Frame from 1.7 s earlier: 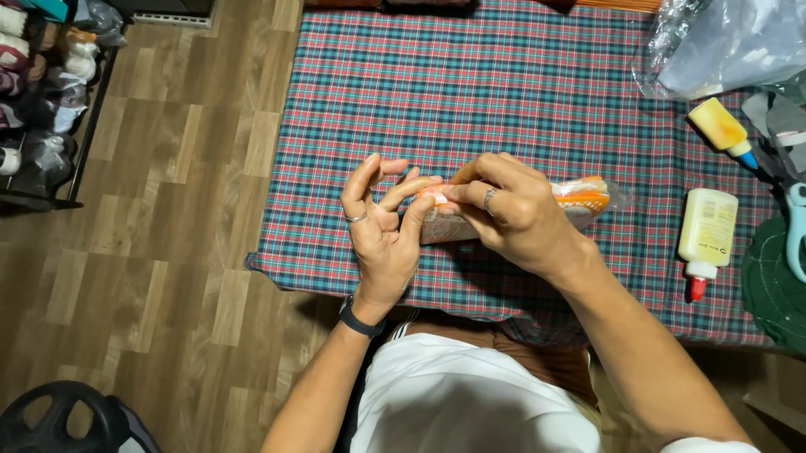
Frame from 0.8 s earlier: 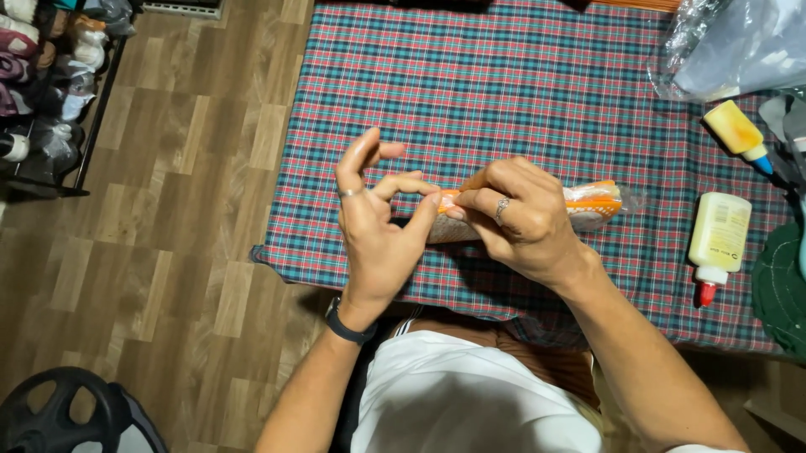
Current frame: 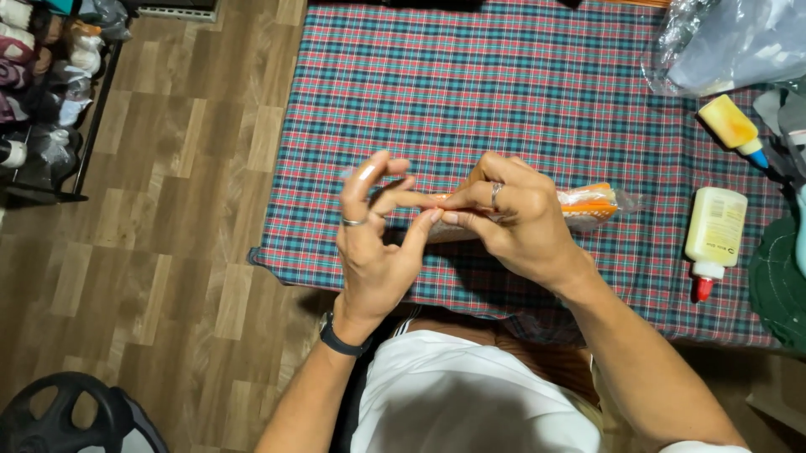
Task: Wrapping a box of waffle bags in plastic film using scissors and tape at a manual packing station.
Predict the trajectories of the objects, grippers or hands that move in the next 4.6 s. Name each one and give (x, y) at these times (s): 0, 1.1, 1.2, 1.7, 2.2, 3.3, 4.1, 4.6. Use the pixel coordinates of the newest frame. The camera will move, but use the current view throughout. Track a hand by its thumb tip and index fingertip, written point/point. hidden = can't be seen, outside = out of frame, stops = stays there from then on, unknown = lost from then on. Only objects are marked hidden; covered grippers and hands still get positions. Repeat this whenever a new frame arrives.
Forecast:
plastic-wrapped pack of orange and white waffle bags: (514, 213) (512, 213) (512, 212) (504, 208) (504, 208) (511, 210) (507, 207) (485, 219)
left hand: (436, 207)/(383, 158) (430, 202)/(379, 157) (436, 208)/(378, 161) (432, 199)/(384, 154) (434, 204)/(386, 161) (434, 196)/(386, 154) (434, 193)/(382, 149) (431, 194)/(365, 139)
right hand: (440, 209)/(444, 206) (441, 200)/(445, 192) (439, 200)/(443, 193) (476, 193)/(475, 179) (462, 207)/(454, 185) (447, 195)/(452, 192) (425, 298)/(427, 295) (500, 273)/(496, 267)

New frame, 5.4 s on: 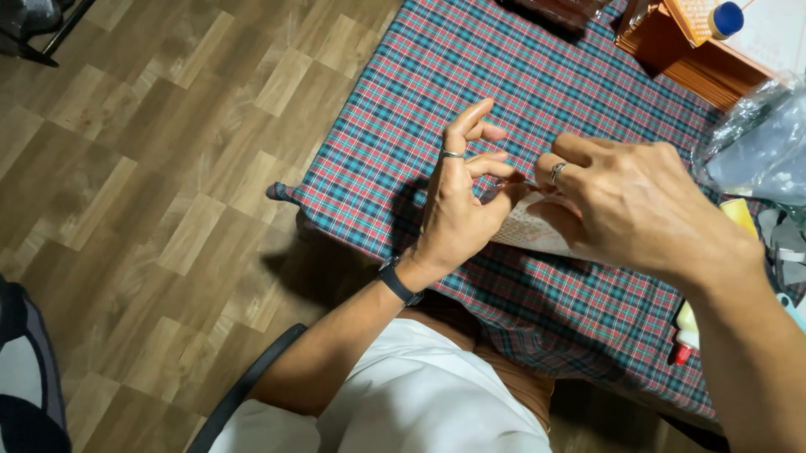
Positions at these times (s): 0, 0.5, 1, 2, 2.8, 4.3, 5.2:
plastic-wrapped pack of orange and white waffle bags: (560, 230) (561, 231) (569, 233) (548, 241) (555, 240) (585, 239) (666, 227)
left hand: (523, 186)/(490, 105) (517, 190)/(485, 110) (524, 208)/(485, 133) (541, 202)/(560, 143) (527, 196)/(539, 152) (598, 324)/(645, 329) (610, 205)/(591, 112)
right hand: (536, 200)/(561, 190) (546, 194)/(561, 179) (527, 200)/(515, 190) (543, 253)/(582, 191) (529, 277)/(587, 210) (594, 314)/(626, 256) (714, 234)/(769, 219)

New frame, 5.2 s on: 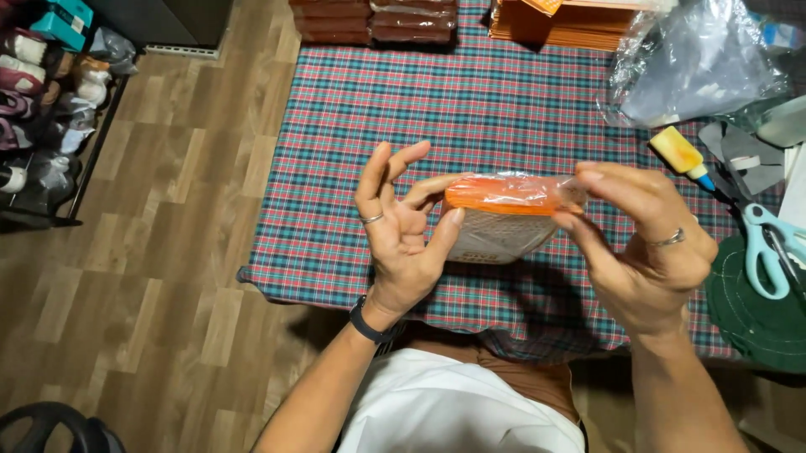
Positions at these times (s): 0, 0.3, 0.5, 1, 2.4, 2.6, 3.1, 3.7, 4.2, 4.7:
plastic-wrapped pack of orange and white waffle bags: (504, 216) (502, 216) (504, 213) (509, 218) (505, 223) (503, 223) (500, 226) (498, 226) (489, 227) (488, 227)
left hand: (457, 212)/(388, 149) (464, 192)/(394, 137) (463, 190)/(401, 139) (489, 191)/(455, 130) (495, 191)/(455, 114) (490, 184)/(449, 114) (484, 191)/(451, 116) (482, 191)/(452, 136) (473, 183)/(434, 130) (467, 185)/(446, 145)
right hand: (557, 205)/(583, 180) (555, 190)/(543, 183) (541, 191)/(545, 177) (543, 172)/(557, 166) (513, 190)/(515, 193) (510, 188)/(519, 182) (503, 198)/(506, 199) (498, 196)/(507, 196) (491, 195)/(493, 177) (488, 193)/(489, 183)

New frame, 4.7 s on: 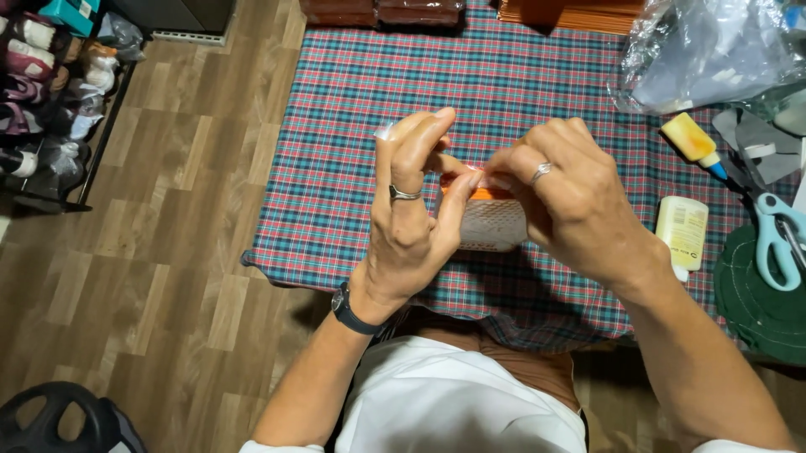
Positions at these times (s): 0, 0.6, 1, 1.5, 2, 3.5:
left hand: (469, 165)/(448, 121) (469, 162)/(423, 102) (460, 162)/(418, 104) (471, 167)/(415, 106) stops
right hand: (491, 174)/(492, 163) (489, 171)/(494, 175) (488, 167)/(497, 157) (480, 165)/(486, 159) (490, 173)/(490, 152) (495, 161)/(508, 164)

